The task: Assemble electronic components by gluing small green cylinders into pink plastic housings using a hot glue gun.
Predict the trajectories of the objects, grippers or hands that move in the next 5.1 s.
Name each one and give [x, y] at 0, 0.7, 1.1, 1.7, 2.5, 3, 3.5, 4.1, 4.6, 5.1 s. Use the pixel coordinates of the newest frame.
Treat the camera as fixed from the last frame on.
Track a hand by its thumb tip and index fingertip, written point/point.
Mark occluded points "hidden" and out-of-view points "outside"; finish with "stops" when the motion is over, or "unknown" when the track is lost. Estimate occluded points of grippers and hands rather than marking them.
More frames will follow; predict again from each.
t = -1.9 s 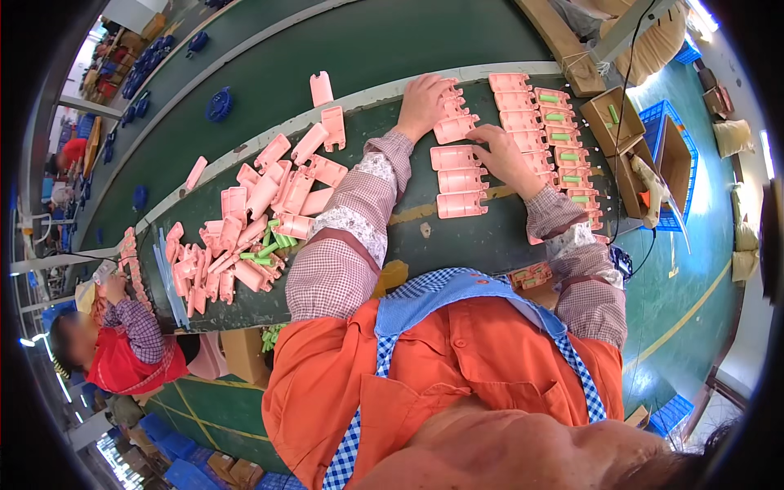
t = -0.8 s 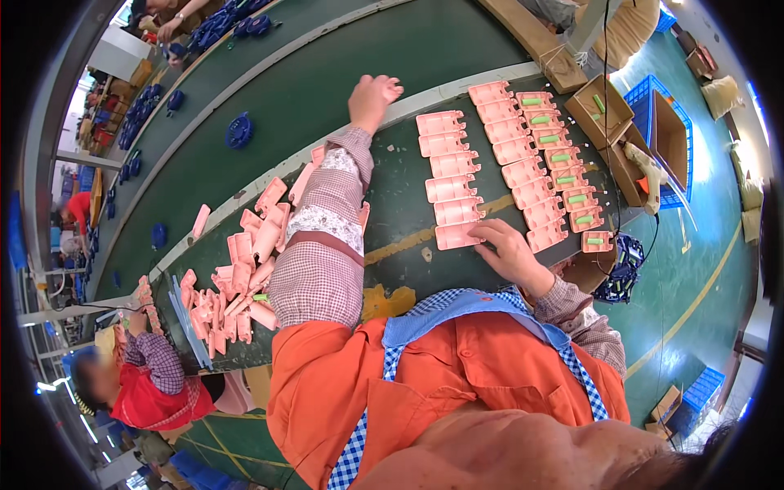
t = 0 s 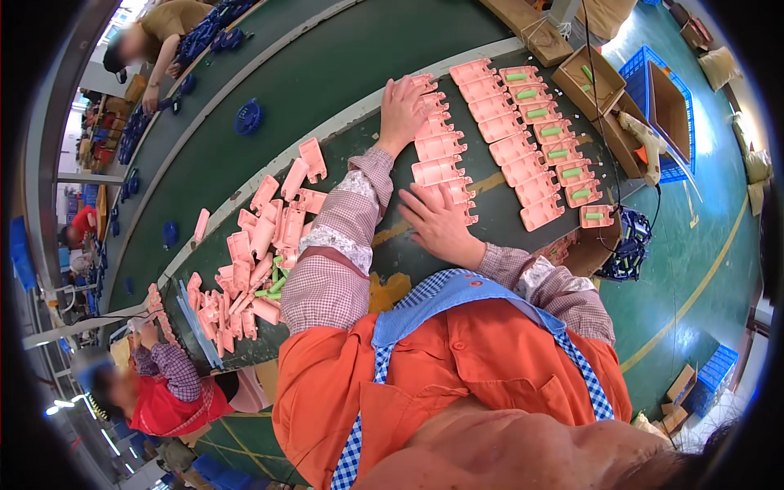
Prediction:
pink plastic housing: [421, 85] [441, 88] [434, 90] stops
pink plastic housing: [431, 104] [449, 101] [442, 108] stops
pink plastic housing: [434, 125] [460, 122] stops
pink plastic housing: [440, 146] [468, 147] stops
pink plastic housing: [437, 170] [477, 169] stops
pink plastic housing: [451, 192] [490, 186] stops
pink plastic housing: [461, 216] [501, 205] [499, 209] stops
pink plastic housing: hidden [344, 213] [344, 213] [335, 212] [506, 246] [513, 227] [505, 234] stops
pink plastic housing: [312, 159] [312, 159] [312, 159] [312, 159] [312, 159] [312, 159] [312, 159] [314, 149] [341, 147] [351, 149]
pink plastic housing: [294, 179] [294, 179] [294, 179] [294, 179] [294, 179] [294, 179] [294, 179] [305, 169] [329, 165] [323, 170]
left hand: [429, 107]/[425, 87] [458, 109]/[445, 86] [475, 140]/[467, 113] [359, 209]/[349, 190] [509, 257]/[510, 250] [515, 243]/[519, 231] [387, 206]/[381, 194] [305, 180]/[295, 170] [346, 176]/[320, 162] [327, 167]/[317, 159]
right hand: [414, 239]/[400, 209] [466, 232]/[454, 207] [476, 239]/[464, 222] [508, 249]/[503, 237] [531, 236]/[529, 225] [549, 235]/[547, 224] [533, 224]/[528, 212] [325, 151]/[319, 130] [357, 138]/[345, 129] [369, 136]/[355, 129]

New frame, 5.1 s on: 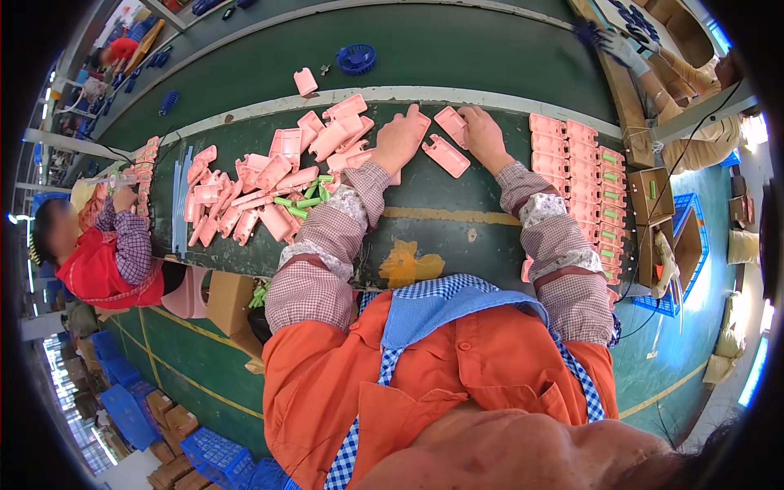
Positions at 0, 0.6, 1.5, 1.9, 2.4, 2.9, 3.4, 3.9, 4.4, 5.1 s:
pink plastic housing: [452, 125] [478, 133] [471, 154] [504, 166] [517, 172] [517, 172] [517, 172] [508, 185] stops
pink plastic housing: [418, 126] [407, 134] [427, 140] [482, 127] [510, 136] [510, 136] [510, 136] [510, 136] [513, 142] [505, 143]
pink plastic housing: [446, 156] [446, 156] [451, 151] [493, 147] [507, 156] [507, 156] [507, 156] [507, 156] [513, 165] [507, 163]
pink plastic housing: [305, 82] [305, 82] [305, 82] [305, 82] [393, 68] [423, 65] [486, 130] [506, 122] stops
left hand: [420, 125]/[414, 113] [402, 143]/[401, 138] [465, 169]/[443, 139] [491, 161]/[500, 139] [394, 76]/[382, 69] [430, 76]/[406, 59] [491, 139]/[491, 139] [494, 193]/[505, 186] [517, 165]/[514, 128] [464, 158]/[460, 125]
right hand: [468, 124]/[461, 111] [491, 140]/[487, 134] [479, 171]/[477, 165] [523, 207]/[519, 196] [483, 182]/[481, 171] [508, 243]/[505, 226] [517, 259]/[516, 242] [520, 266]/[520, 249] [517, 270]/[515, 254] [507, 261]/[504, 243]

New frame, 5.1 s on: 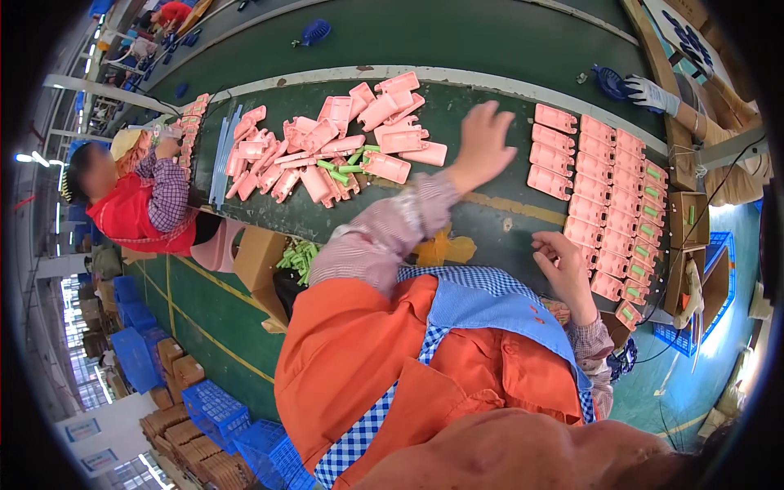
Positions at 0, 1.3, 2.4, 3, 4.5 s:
pink plastic housing: [425, 153] [456, 142] [483, 178] [540, 254] [544, 200]
pink plastic housing: [387, 168] [465, 162] [530, 219] stops
pink plastic housing: [402, 141] hidden [452, 140] [447, 162] [517, 254]
left hand: [510, 149]/[510, 115] [418, 137]/[418, 115] [443, 152]/[436, 144] [444, 186]/[441, 171] [497, 264]/[500, 257]
right hand: [539, 258]/[538, 238] [469, 184]/[470, 160] [496, 194]/[499, 173] [533, 269]/[544, 263] [560, 238]/[565, 226]

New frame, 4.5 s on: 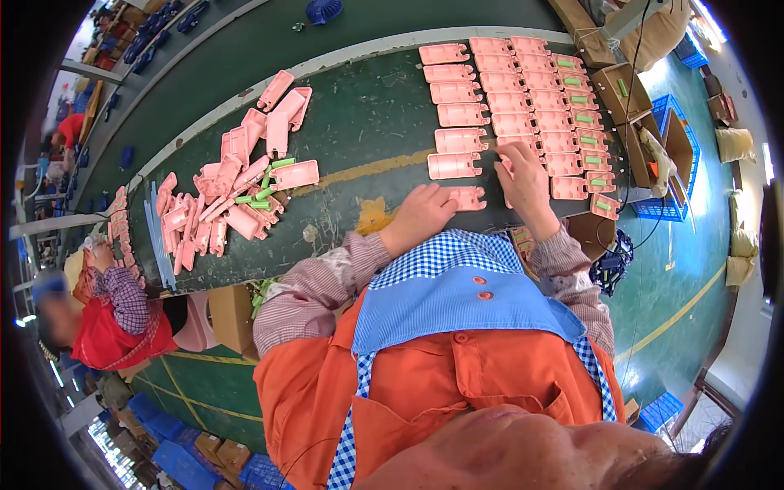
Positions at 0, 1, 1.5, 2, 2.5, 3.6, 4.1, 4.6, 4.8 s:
pink plastic housing: [453, 165] [453, 165] [453, 165] [453, 165] [453, 165] [478, 153] stops
pink plastic housing: [463, 198] [468, 183] [469, 183] [470, 183] [470, 183] [482, 177] stops
pink plastic housing: [277, 132] [308, 94] [362, 110] [372, 117] [408, 148] [485, 202] stops
left hand: [448, 217]/[447, 210] [308, 96]/[302, 88] [353, 103]/[347, 94] [338, 102]/[325, 97] [397, 139]/[396, 134] [470, 191]/[468, 145] [409, 150]/[391, 112] [464, 104]/[451, 69] [451, 103]/[446, 66]
right hand: [498, 164]/[498, 150] [478, 202]/[476, 188] [466, 208]/[462, 194] [463, 213]/[459, 198] [506, 195]/[506, 181] [539, 201]/[539, 187] [571, 185]/[571, 173] [586, 199]/[589, 189] [624, 186]/[627, 180]

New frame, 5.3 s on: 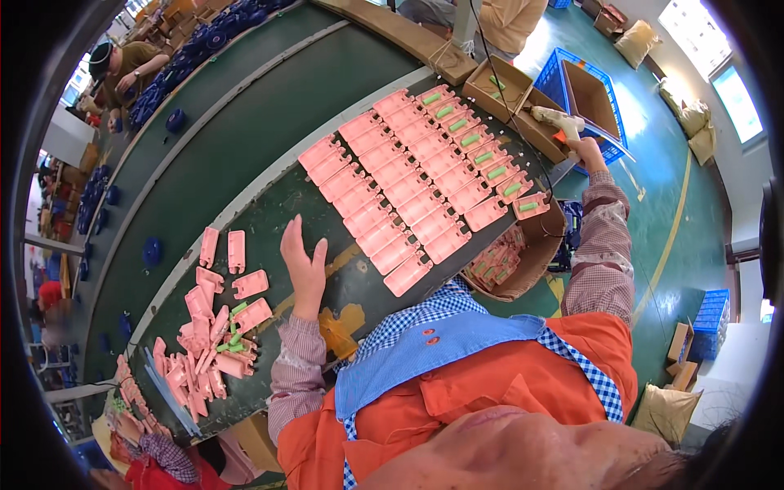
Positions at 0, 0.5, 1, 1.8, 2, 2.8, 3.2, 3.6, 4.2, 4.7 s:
hot glue gun: [564, 124] [582, 118] [584, 130] [586, 162] [584, 159] [565, 146] [525, 128] [491, 127] [436, 96] [429, 99]
green cylinder with wire: hidden hidden hidden hidden hidden [224, 310] [261, 260] [292, 211] [352, 130] [369, 110]
left hand: [322, 241]/[299, 218] [314, 267]/[294, 247] [262, 345]/[251, 339] [246, 313]/[243, 312] [259, 310]/[253, 312] [232, 312]/[227, 306] [265, 258]/[263, 265] [292, 219]/[295, 214] [349, 139]/[349, 138] [365, 117]/[360, 118]
right hand: [566, 139]/[571, 148] [583, 149]/[586, 138] [611, 148]/[611, 145] [597, 152]/[588, 151] [594, 152]/[584, 151] [576, 158]/[541, 141] [538, 152]/[525, 150] [503, 158]/[488, 141] [444, 122]/[434, 115] [436, 127]/[432, 117]

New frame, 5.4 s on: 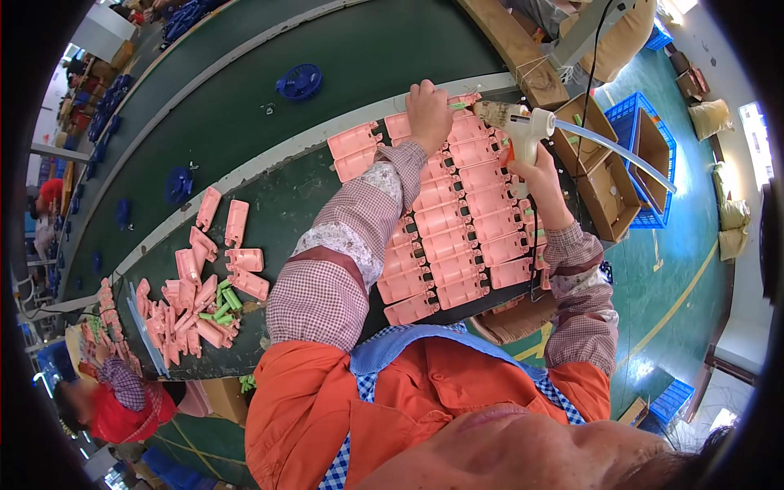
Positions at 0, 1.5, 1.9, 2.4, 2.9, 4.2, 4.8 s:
hot glue gun: [524, 129] [539, 128] [544, 130] [554, 135] [550, 142] [547, 157] [548, 159]
green cylinder with wire: hidden hidden hidden hidden [246, 289] [246, 270] [245, 285]
left hand: [451, 108]/[447, 104] [226, 287]/[224, 284] [233, 266]/[230, 262] [201, 289]/[194, 279] [211, 287]/[210, 286] [243, 262]/[239, 267] [215, 277]/[215, 273]
right hand: [511, 164]/[512, 146] [529, 159]/[526, 144] [534, 163]/[532, 143] [539, 164]/[538, 144] [540, 179]/[538, 160] [540, 191]/[533, 173] [540, 193]/[536, 172]

